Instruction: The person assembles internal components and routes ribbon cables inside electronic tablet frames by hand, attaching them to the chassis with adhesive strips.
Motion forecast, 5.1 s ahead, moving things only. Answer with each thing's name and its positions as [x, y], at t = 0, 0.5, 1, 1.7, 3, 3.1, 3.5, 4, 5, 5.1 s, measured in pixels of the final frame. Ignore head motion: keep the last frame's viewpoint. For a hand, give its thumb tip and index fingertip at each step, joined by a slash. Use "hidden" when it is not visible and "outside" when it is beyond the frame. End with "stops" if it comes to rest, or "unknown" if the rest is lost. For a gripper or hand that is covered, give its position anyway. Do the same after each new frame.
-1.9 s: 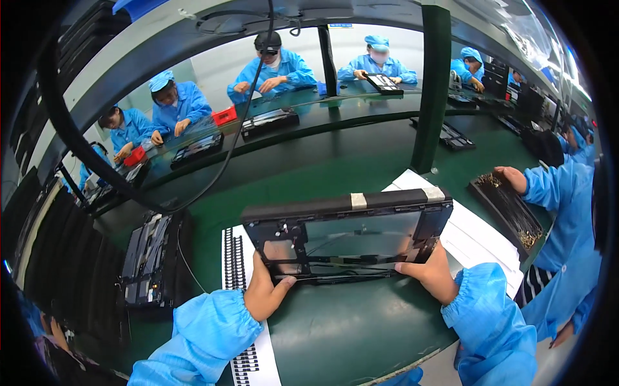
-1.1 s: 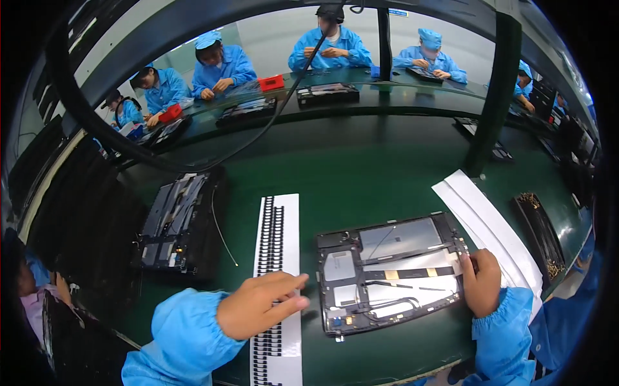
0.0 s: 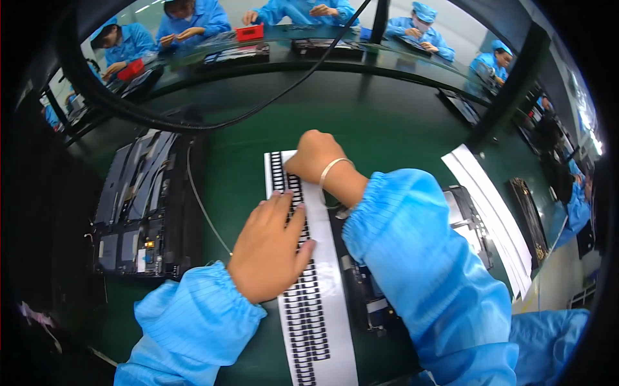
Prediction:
open black tablet frame with ribbon cables: [372, 285] [372, 285] [372, 285] [404, 256] [406, 254] [408, 255] [396, 260] stops
left hand: [305, 243]/[300, 207] [305, 247]/[297, 213] [339, 323]/[365, 304] [382, 352]/[402, 331] [412, 347]/[421, 319] [410, 350]/[422, 322] [291, 226]/[288, 195] [287, 221]/[281, 180] [271, 229]/[267, 183] [326, 266]/[344, 226]
right hand: [294, 163]/[304, 161] [284, 165]/[293, 159] [478, 283]/[479, 283] [438, 318]/[445, 312] [438, 321]/[441, 311] [438, 318]/[441, 310] [357, 204]/[352, 195] [278, 174]/[288, 166] [442, 162]/[446, 167] [511, 221]/[510, 226]

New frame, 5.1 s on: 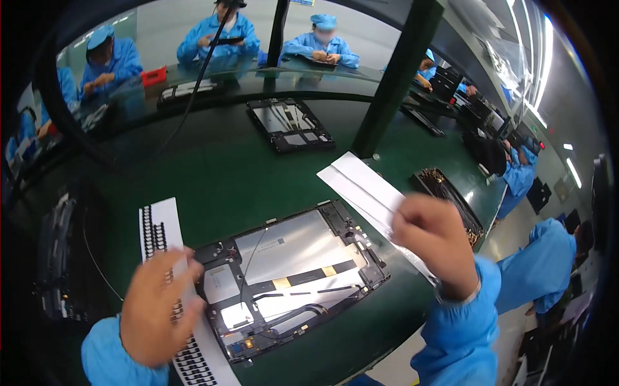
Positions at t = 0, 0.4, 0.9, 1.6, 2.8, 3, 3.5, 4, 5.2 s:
open black tablet frame with ribbon cables: [288, 278] [285, 275] [283, 273] [285, 273] [287, 274] [288, 270] [289, 273] [174, 210] [63, 263]
left hand: [191, 307]/[191, 270] [329, 357]/[342, 328] [324, 359]/[337, 332] [343, 354]/[357, 323] [332, 357]/[342, 335] [341, 343]/[354, 322] [237, 349]/[204, 306] [166, 356]/[109, 301] unknown
right hand: [394, 229]/[396, 234] [374, 305]/[380, 300] [373, 308]/[379, 303] [379, 314]/[381, 304] [372, 310]/[373, 300] [375, 309]/[373, 301] [379, 264]/[381, 243] [302, 131]/[299, 128] [60, 198]/[90, 172]

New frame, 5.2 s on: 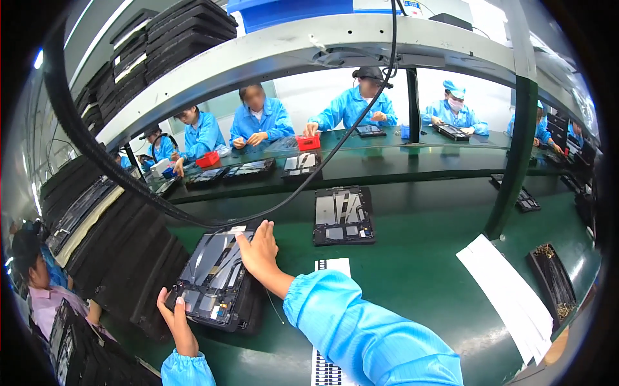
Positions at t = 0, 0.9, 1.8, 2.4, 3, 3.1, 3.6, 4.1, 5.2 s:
open black tablet frame with ribbon cables: [342, 214] [322, 217] [426, 254] [443, 336] [416, 344] [416, 344] [416, 344] [416, 344] [433, 338]
left hand: [177, 299]/[165, 288] [311, 237]/[292, 234] [365, 222]/[353, 196] [378, 328]/[369, 293] [331, 312]/[327, 287] [336, 315]/[330, 289] [334, 310]/[329, 283] [329, 309]/[322, 275] outside
right hand: [237, 232]/[266, 221] [368, 232]/[372, 232] [491, 221]/[481, 219] [493, 321]/[500, 295] [374, 292]/[376, 287] [353, 276]/[352, 276] [334, 268]/[337, 267] [437, 275]/[444, 278] [448, 379]/[451, 377]

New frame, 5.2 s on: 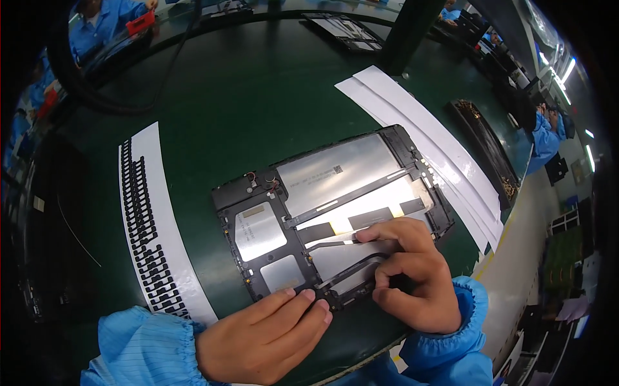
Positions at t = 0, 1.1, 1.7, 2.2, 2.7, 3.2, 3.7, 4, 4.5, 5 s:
open black tablet frame with ribbon cables: [331, 220] [329, 224] [335, 210] [384, 194] [384, 194] [332, 210] [334, 208] [335, 207] [339, 206] [341, 205]
left hand: [299, 333]/[321, 317] [321, 344]/[342, 315] [304, 351]/[330, 313] [177, 208]/[151, 171] [161, 214]/[147, 175] [360, 309]/[397, 268] [371, 308]/[393, 280] [370, 306]/[394, 278] [409, 293]/[425, 259] [409, 292]/[422, 258]
right hand: [382, 294]/[387, 290] [383, 302]/[382, 291] [379, 293]/[377, 269] [160, 155]/[168, 150] [127, 156]/[136, 150] [464, 228]/[467, 227] [434, 257]/[436, 255] [431, 255]/[437, 256] [437, 254]/[445, 251] [432, 260]/[433, 249]

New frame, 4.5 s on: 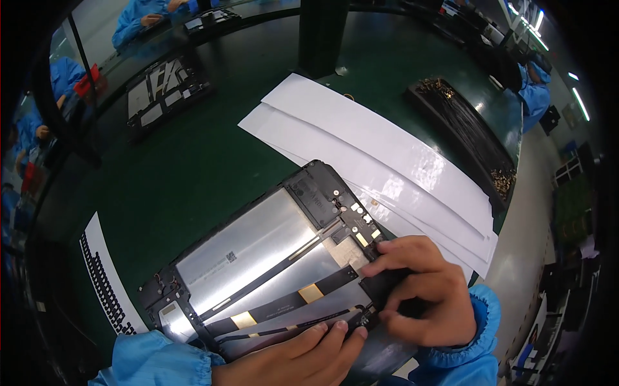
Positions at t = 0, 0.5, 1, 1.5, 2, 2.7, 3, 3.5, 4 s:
open black tablet frame with ribbon cables: [269, 270] [271, 269] [265, 265] [297, 288] [420, 149] [437, 98] stops
open black tablet frame with ribbon cables: [166, 91] [166, 91] [166, 91] [166, 91] [166, 91] [112, 133] [117, 131] [108, 141] [92, 116]
left hand: [344, 370]/[360, 340] [346, 367]/[359, 336] [306, 375]/[343, 341] [239, 324]/[224, 260] [297, 105]/[271, 18] [99, 174]/[88, 174] [116, 168]/[99, 172] [106, 187]/[86, 168] [76, 161]/[64, 148]
right hand: [389, 319]/[399, 315] [384, 323]/[382, 314] [389, 322]/[394, 296] [305, 365]/[369, 313] [450, 200]/[448, 178] [457, 123]/[456, 121] [330, 82]/[324, 68] [116, 150]/[142, 123] [103, 137]/[112, 133]

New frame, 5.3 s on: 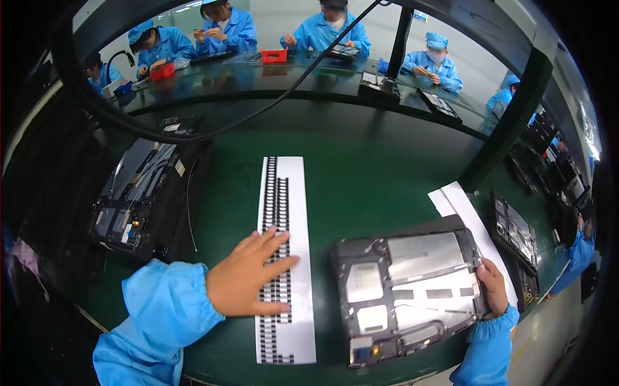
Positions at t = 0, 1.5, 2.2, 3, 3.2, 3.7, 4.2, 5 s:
open black tablet frame with ribbon cables: [408, 291] [390, 272] [385, 272] [383, 277] [383, 277] [388, 276] stops
white sheet of black adhesive strips: [285, 261] [287, 243] [287, 243] [287, 243] [287, 243] [287, 243] [292, 284] [322, 233]
left hand: [287, 306]/[292, 256] [346, 363]/[368, 349] [353, 354]/[371, 338] [360, 362]/[375, 348] [356, 365]/[365, 358] [314, 362]/[343, 348] [290, 362]/[313, 339] [344, 348]/[370, 331]
right hand: [479, 266]/[472, 257] [426, 334]/[431, 328] [410, 336]/[414, 332] [407, 338]/[410, 328] [408, 336]/[410, 328] [400, 362]/[407, 348] [316, 384]/[326, 383] [468, 327]/[471, 325]

